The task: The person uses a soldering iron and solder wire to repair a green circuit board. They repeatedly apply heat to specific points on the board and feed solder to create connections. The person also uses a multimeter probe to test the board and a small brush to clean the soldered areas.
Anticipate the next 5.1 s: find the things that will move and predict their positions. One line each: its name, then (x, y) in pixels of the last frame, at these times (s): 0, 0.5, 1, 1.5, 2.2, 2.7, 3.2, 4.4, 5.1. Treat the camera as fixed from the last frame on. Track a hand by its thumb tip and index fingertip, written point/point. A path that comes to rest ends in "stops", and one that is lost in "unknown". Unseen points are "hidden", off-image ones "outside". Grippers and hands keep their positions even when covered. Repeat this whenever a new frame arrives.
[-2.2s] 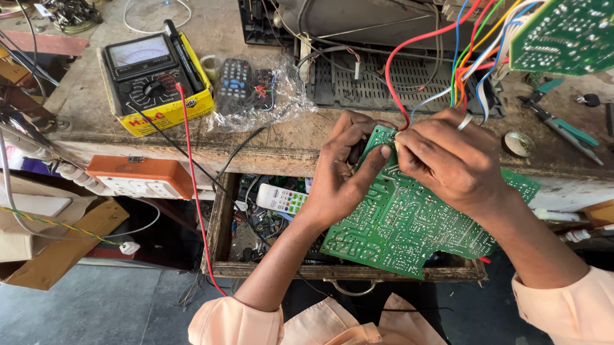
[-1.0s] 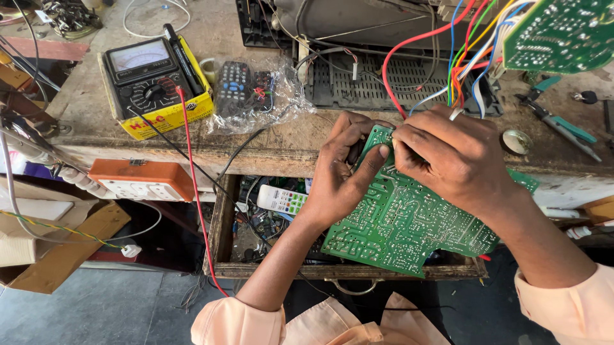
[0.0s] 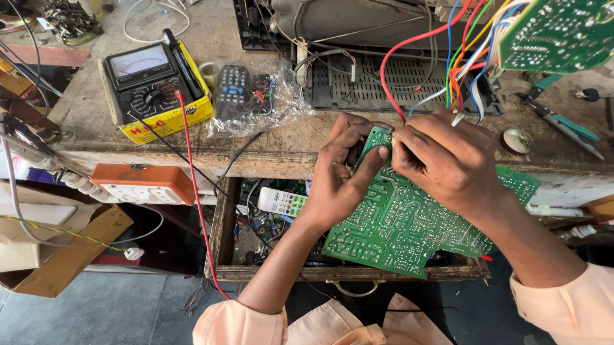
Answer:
left hand: (385, 152)/(384, 131) (386, 153)/(387, 133) (388, 152)/(389, 133) (391, 152)/(391, 132) (392, 152)/(393, 133) (393, 153)/(392, 134) (393, 153)/(392, 134) (368, 156)/(361, 140) (351, 122)/(348, 139)
right hand: (400, 135)/(402, 134) (401, 137)/(402, 136) (404, 138)/(405, 139) (405, 136)/(407, 133) (407, 140)/(408, 138) (408, 140)/(410, 137) (413, 137)/(414, 134) outside (585, 190)/(588, 183)

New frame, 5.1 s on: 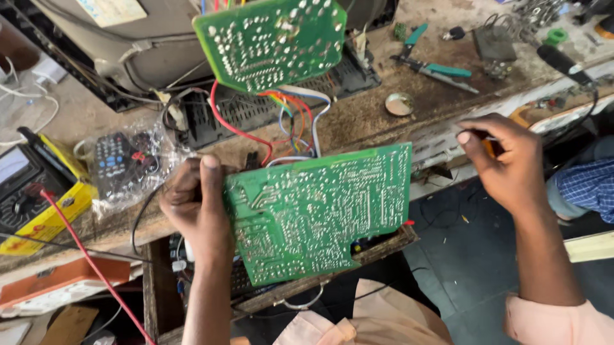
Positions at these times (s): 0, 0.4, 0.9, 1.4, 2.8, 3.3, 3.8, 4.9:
small gray-handled brush: (444, 79) (444, 79) (434, 82) (461, 77) (416, 72) (429, 94) (288, 155) (259, 159)
orange-handled blade tool: (488, 147) (462, 121) (438, 98) (429, 107) stops
left hand: (212, 163)/(222, 177) (192, 187)/(194, 177) (179, 196)/(158, 184) (170, 207)/(151, 200) (178, 215)/(170, 212) (191, 219)/(181, 208) (210, 217)/(212, 211) (224, 220)/(225, 213)
right hand: (463, 136)/(464, 128) (434, 100)/(433, 89) (448, 90)/(446, 76) (465, 93)/(462, 74) (406, 80)/(418, 78) (431, 81)/(425, 70) (304, 152)/(321, 119) (274, 152)/(296, 129)

